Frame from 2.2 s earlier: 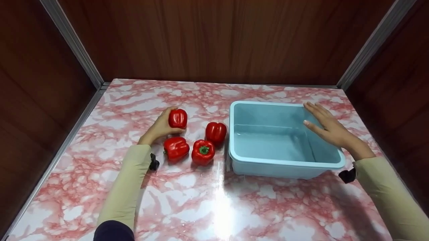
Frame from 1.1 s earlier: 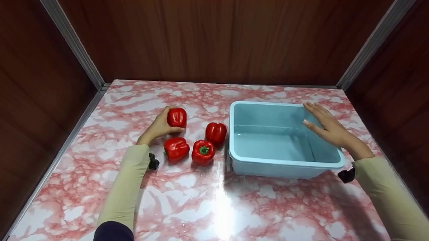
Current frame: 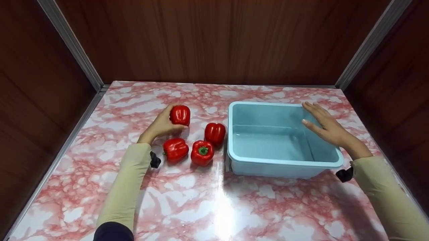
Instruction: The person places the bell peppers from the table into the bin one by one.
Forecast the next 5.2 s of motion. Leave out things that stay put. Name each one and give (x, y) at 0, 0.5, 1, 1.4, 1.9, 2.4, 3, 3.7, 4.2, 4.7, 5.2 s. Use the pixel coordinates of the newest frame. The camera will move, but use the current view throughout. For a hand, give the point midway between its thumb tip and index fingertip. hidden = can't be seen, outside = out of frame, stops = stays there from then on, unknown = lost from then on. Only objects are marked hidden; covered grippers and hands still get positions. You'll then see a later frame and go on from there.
red bell pepper: (180, 115) (180, 114) (181, 112) (183, 111) (185, 111) (187, 111) (190, 111) (191, 111) (193, 110) (194, 109) (198, 108)
left hand: (187, 114) (188, 112) (189, 111) (190, 110) (193, 109) (195, 109) (197, 109) (199, 109) (201, 108) (201, 107) (205, 106)

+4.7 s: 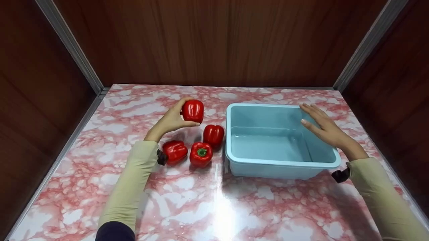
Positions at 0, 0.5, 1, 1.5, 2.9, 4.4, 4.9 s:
red bell pepper: (193, 111) (196, 110) (197, 109) (199, 109) (203, 106) (207, 105) (208, 105)
left hand: (200, 109) (204, 108) (205, 106) (206, 106) (211, 104) (215, 103) (216, 103)

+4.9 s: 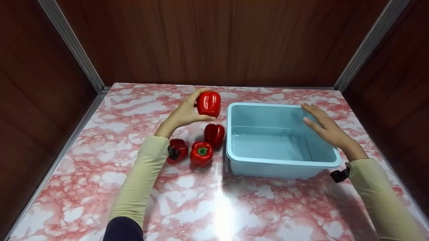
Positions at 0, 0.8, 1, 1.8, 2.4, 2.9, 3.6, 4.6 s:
red bell pepper: (208, 104) (213, 103) (213, 103) (216, 103) (220, 103) (225, 104) (229, 105) (233, 107)
left hand: (216, 102) (220, 101) (221, 101) (224, 101) (228, 101) (232, 102) (237, 103) (240, 104)

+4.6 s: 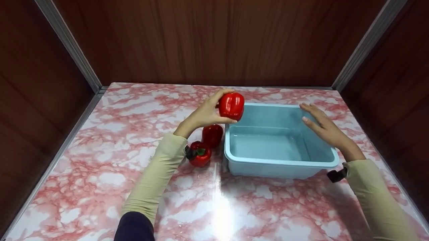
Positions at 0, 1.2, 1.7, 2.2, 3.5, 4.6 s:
red bell pepper: (231, 106) (237, 108) (241, 108) (242, 109) (253, 145) (253, 145)
left hand: (239, 104) (245, 105) (248, 106) (250, 107) (249, 103) (244, 103)

